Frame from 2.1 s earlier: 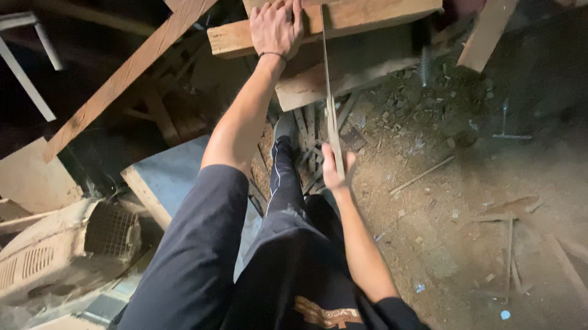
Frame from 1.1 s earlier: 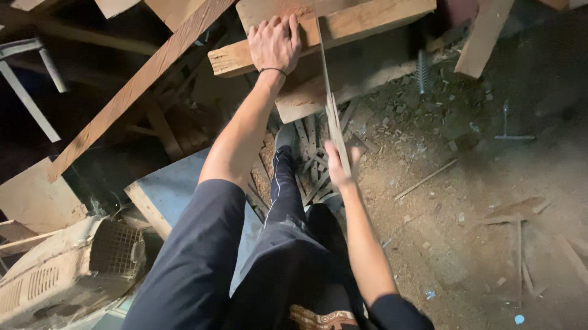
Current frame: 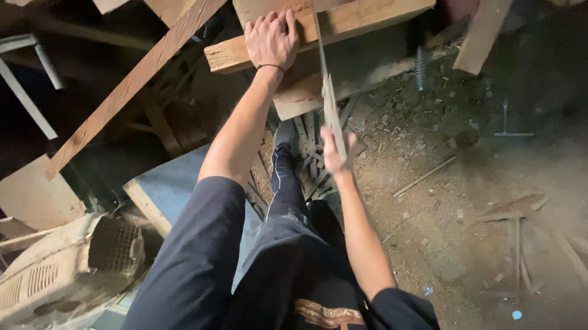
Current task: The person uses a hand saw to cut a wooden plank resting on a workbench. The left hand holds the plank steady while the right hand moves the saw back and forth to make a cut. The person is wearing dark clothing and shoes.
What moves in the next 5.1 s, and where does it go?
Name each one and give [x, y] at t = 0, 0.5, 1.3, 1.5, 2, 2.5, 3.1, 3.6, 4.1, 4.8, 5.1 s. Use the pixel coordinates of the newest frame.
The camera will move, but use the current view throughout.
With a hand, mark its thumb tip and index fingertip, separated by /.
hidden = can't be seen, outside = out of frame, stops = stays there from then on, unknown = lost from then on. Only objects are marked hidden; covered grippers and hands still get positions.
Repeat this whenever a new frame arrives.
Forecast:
hand saw with wooden handle: [326, 78] [322, 77] [322, 80] [324, 98] [325, 92] [323, 76] [330, 109] [330, 119] [332, 121] [322, 59] [330, 116]
right hand: [324, 130]/[324, 141] [319, 129]/[316, 138] [323, 128]/[325, 140] [323, 145]/[322, 153] [323, 141]/[322, 148] [322, 127]/[321, 135] [328, 156]/[327, 162] [328, 163]/[328, 163] [329, 163]/[330, 160] [322, 112]/[321, 127] [328, 162]/[327, 164]

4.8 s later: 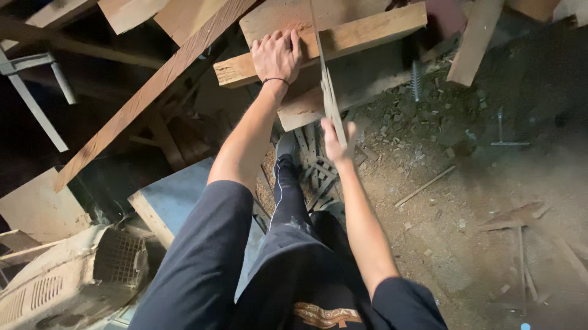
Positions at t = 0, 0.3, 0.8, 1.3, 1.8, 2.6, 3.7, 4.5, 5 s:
hand saw with wooden handle: [324, 71] [333, 125] [332, 126] [330, 120] [331, 124] [325, 59] [327, 105] [325, 78] [326, 80]
right hand: [325, 122]/[324, 136] [331, 170]/[330, 172] [329, 169]/[330, 172] [328, 164]/[326, 166] [329, 167]/[329, 167] [324, 131]/[325, 134] [327, 152]/[326, 157] [325, 130]/[327, 141] [325, 128]/[327, 134]

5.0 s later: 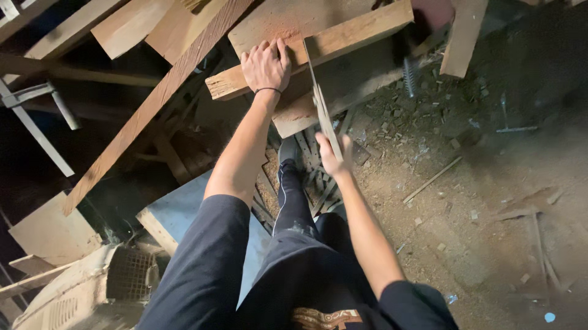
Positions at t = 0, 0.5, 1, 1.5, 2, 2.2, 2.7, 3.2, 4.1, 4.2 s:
hand saw with wooden handle: [316, 87] [315, 88] [317, 91] [317, 95] [321, 104] [323, 107] [323, 107] [320, 104] [316, 81] [322, 100]
right hand: [320, 134]/[322, 140] [318, 134]/[321, 147] [320, 138]/[322, 146] [322, 143]/[325, 151] [330, 163]/[332, 172] [327, 162]/[329, 172] [326, 158]/[327, 168] [323, 151]/[326, 160] [319, 133]/[321, 141] [326, 148]/[326, 157]

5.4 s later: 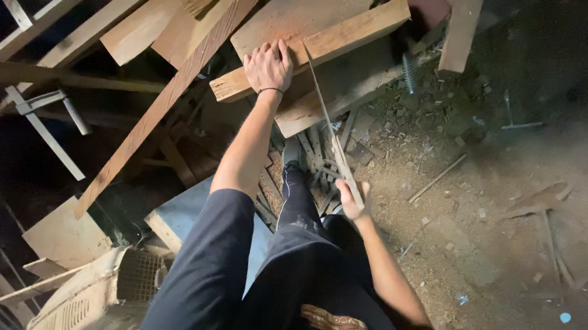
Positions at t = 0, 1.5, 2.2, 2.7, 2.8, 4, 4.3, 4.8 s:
hand saw with wooden handle: [333, 135] [335, 143] [322, 114] [329, 128] [316, 99] [328, 110] [331, 115] [338, 124]
right hand: [338, 179]/[340, 167] [337, 184]/[338, 186] [328, 160]/[331, 167] [334, 175]/[335, 178] [323, 149]/[325, 156] [332, 156]/[333, 168] [337, 161]/[338, 169] [344, 171]/[346, 175]

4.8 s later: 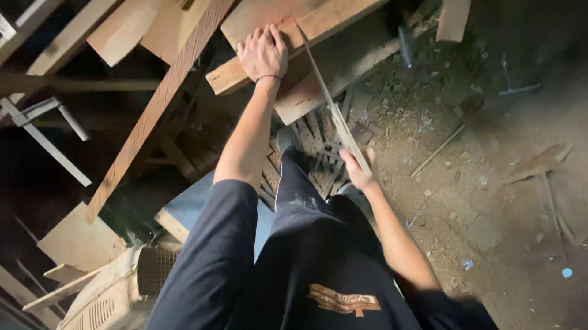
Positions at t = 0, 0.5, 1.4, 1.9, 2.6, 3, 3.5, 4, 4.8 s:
hand saw with wooden handle: [332, 105] [334, 108] [341, 112] [343, 114] [341, 102] [345, 123] [334, 103] [325, 80] [334, 108]
right hand: [342, 153]/[344, 156] [344, 155]/[345, 163] [349, 156]/[350, 161] [350, 158]/[353, 165] [352, 148]/[354, 157] [352, 163]/[353, 165] [343, 147]/[343, 148] [333, 126]/[338, 135] [343, 150]/[344, 154]

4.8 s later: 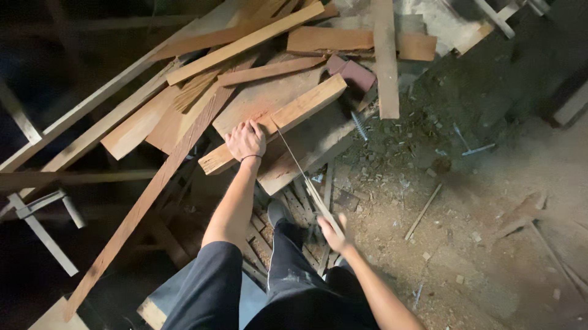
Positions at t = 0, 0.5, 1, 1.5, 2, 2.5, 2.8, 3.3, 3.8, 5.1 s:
hand saw with wooden handle: [307, 182] [311, 188] [310, 188] [315, 196] [318, 200] [304, 183] [287, 155] [291, 166] [297, 174] [283, 156]
right hand: [319, 218]/[321, 222] [323, 225]/[327, 234] [321, 225]/[322, 226] [327, 232]/[327, 232] [330, 235]/[331, 239] [315, 220]/[317, 219] [299, 190]/[304, 200] [304, 200]/[308, 208] [311, 209]/[315, 217] [296, 193]/[300, 203]

